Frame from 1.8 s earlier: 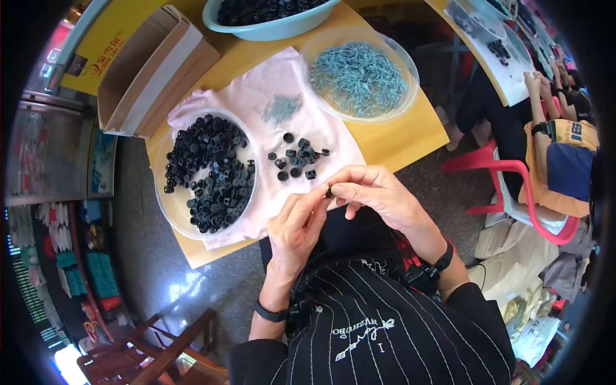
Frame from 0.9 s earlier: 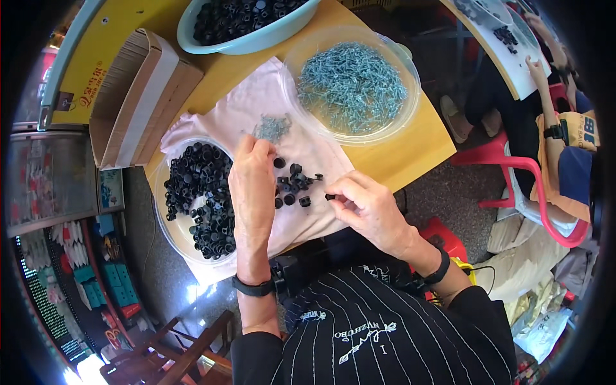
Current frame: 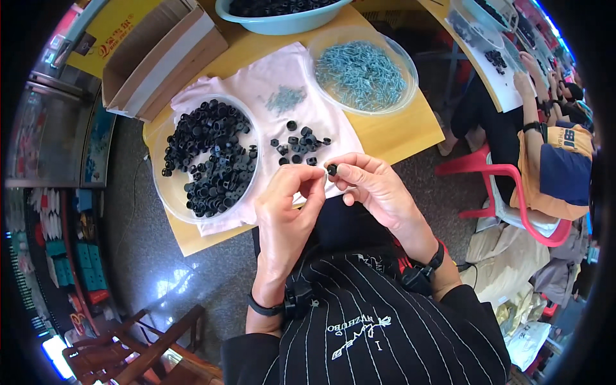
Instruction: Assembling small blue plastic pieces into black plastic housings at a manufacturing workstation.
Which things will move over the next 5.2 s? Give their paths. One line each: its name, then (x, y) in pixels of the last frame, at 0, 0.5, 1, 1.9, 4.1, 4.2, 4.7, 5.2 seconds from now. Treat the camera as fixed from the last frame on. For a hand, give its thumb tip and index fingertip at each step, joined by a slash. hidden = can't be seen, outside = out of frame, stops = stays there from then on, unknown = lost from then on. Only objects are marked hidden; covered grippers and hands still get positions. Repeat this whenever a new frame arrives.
small black plastic insert: (332, 169) (330, 181) (324, 193) (333, 171) (316, 180) stops
round black plastic housing: hidden hidden hidden hidden (302, 182) (303, 181) (314, 182) (315, 185)
tiny pale blue spring: (324, 171) (322, 181) (320, 189) (330, 168) hidden hidden hidden hidden
left hand: (319, 183)/(316, 173) (318, 192)/(323, 182) (312, 198)/(313, 192) (310, 177)/(307, 167) (296, 192)/(292, 170) (298, 193)/(293, 170) (307, 195)/(304, 178) (308, 194)/(306, 180)
right hand: (346, 166)/(329, 163) (340, 180)/(328, 179) (332, 197)/(324, 187) (339, 176)/(332, 171) (325, 188)/(318, 173) (325, 188)/(318, 173) (331, 187)/(326, 170) (333, 189)/(326, 173)

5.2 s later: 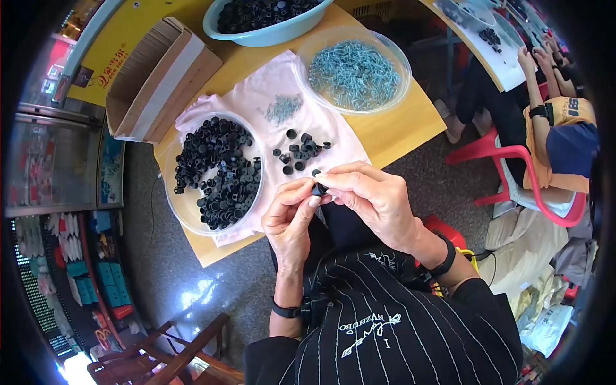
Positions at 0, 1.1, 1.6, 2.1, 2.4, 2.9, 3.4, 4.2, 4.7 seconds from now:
small black plastic insert: (321, 188) (325, 177) (329, 135) hidden hidden hidden hidden hidden hidden
round black plastic housing: (318, 191) (322, 179) (329, 138) hidden hidden hidden hidden hidden hidden
small black plastic insert: (316, 173) (316, 173) (316, 173) (325, 176) (319, 177) (330, 190) (341, 188) (334, 170) (332, 170)
left hand: (313, 200)/(308, 187) (322, 190)/(316, 183) (305, 184)/(301, 168) (320, 185)/(317, 174) (318, 187)/(314, 173) (318, 194)/(326, 184) (330, 194)/(336, 187) (251, 117)/(252, 108) (252, 117)/(250, 114)
right hand: (335, 193)/(326, 179) (331, 188)/(328, 170) (336, 144)/(330, 125) outside (324, 128)/(322, 125) (348, 185)/(335, 177) (352, 194)/(342, 180) (342, 176)/(334, 165) (340, 176)/(335, 165)

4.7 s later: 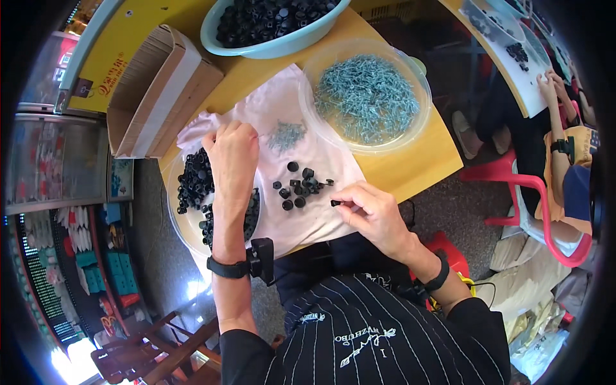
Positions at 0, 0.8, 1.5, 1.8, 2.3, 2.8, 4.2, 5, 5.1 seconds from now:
small black plastic insert: (335, 203) (338, 220) (331, 237) (342, 206) (348, 199) (336, 241) (308, 233) (316, 230) (319, 227)
round black plastic housing: (288, 205) (288, 205) (288, 205) (288, 205) (297, 208) (316, 240) (293, 243) (305, 240) (309, 237)
tiny pale blue spring: hidden hidden (328, 236) (339, 204) (345, 200) (332, 241) (303, 234) hidden hidden
left hand: (255, 138)/(253, 134) (329, 234)/(327, 230) (325, 245)/(321, 238) (299, 218)/(290, 200) (300, 213)/(293, 203) (325, 239)/(316, 218) (292, 244)/(292, 227) (304, 240)/(300, 220) (309, 237)/(306, 219)
right hand: (343, 210)/(338, 199) (353, 220)/(336, 210) (339, 240)/(331, 232) (349, 211)/(340, 201) (359, 202)/(347, 193) (347, 247)/(333, 233) (317, 243)/(310, 229) (323, 240)/(321, 228) (329, 238)/(325, 226)

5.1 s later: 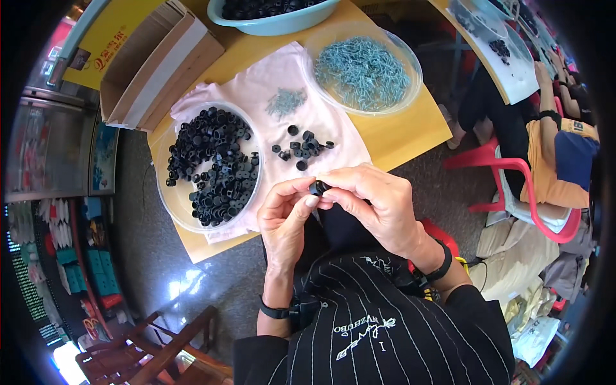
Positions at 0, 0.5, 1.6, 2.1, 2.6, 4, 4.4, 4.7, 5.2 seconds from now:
round black plastic housing: (317, 189) (319, 192) (325, 193) (326, 192) (333, 190) hidden hidden hidden hidden
left hand: (311, 199)/(307, 180) (316, 202)/(311, 182) (320, 204)/(317, 185) (323, 202)/(319, 185) (329, 200)/(324, 189) (311, 176)/(302, 164) (304, 176)/(297, 165) (275, 146)/(273, 141) (274, 125)/(270, 120)
right hand: (334, 195)/(331, 180) (339, 197)/(333, 181) (343, 196)/(338, 181) (340, 202)/(335, 180) (340, 196)/(338, 179) (301, 43)/(303, 32) (317, 163)/(314, 152) (317, 161)/(314, 151) (333, 183)/(333, 174)

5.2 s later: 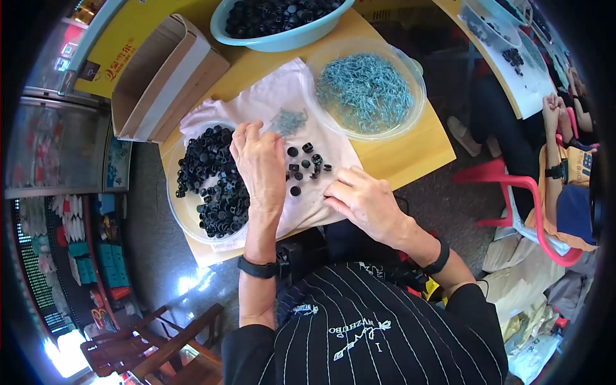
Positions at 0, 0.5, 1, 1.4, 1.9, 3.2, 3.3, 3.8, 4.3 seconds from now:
small black plastic insert: hidden (327, 194) (329, 197) (329, 211) (336, 213) (331, 201) (331, 201) (340, 195) (344, 202)
round black plastic housing: (295, 191) (295, 191) (295, 191) (295, 191) (295, 191) (295, 191) (295, 191) (295, 191) (311, 207)
tiny pale blue spring: hidden hidden (322, 205) (324, 217) (333, 218) (328, 199) (328, 199) (338, 196) (342, 204)
left hand: (278, 142)/(274, 138) (274, 153)/(271, 149) (317, 214)/(315, 211) (320, 223)/(318, 223) (328, 230)/(325, 216) unknown
right hand: (331, 203)/(331, 194) (334, 203)/(329, 191) (336, 200)/(327, 191) (339, 213)/(327, 204) (344, 215)/(334, 210) (339, 209)/(334, 198) (339, 210)/(333, 199) (352, 198)/(341, 189) (356, 205)/(343, 193)

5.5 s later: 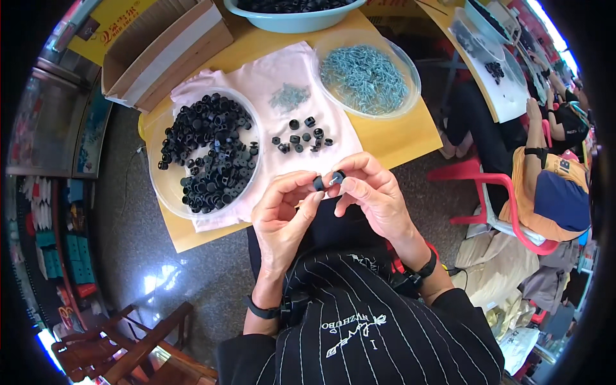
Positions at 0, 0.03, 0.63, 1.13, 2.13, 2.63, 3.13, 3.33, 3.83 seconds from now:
small black plastic insert: (337, 177) (336, 177) (335, 182) (317, 191) (322, 188) (326, 188) (331, 186) stops
round black plastic housing: (319, 184) (318, 183) (312, 191) (301, 192) (317, 190) (322, 190) (326, 189) (324, 190) (329, 189)
tiny pale blue spring: (333, 180) (333, 180) (329, 184) (310, 191) hidden hidden hidden hidden hidden
left hand: (316, 197)/(311, 176) (316, 197)/(311, 176) (309, 203)/(303, 184) (293, 203)/(290, 181) (315, 202)/(310, 182) (318, 202)/(313, 185) (319, 202)/(316, 185) (316, 202)/(313, 185) (320, 201)/(319, 186)
right hand: (352, 180)/(338, 168) (351, 179)/(337, 168) (344, 188)/(336, 170) (326, 202)/(323, 181) (336, 197)/(328, 179) (338, 193)/(331, 178) (342, 192)/(336, 177) (340, 197)/(335, 181) (344, 191)/(339, 179)

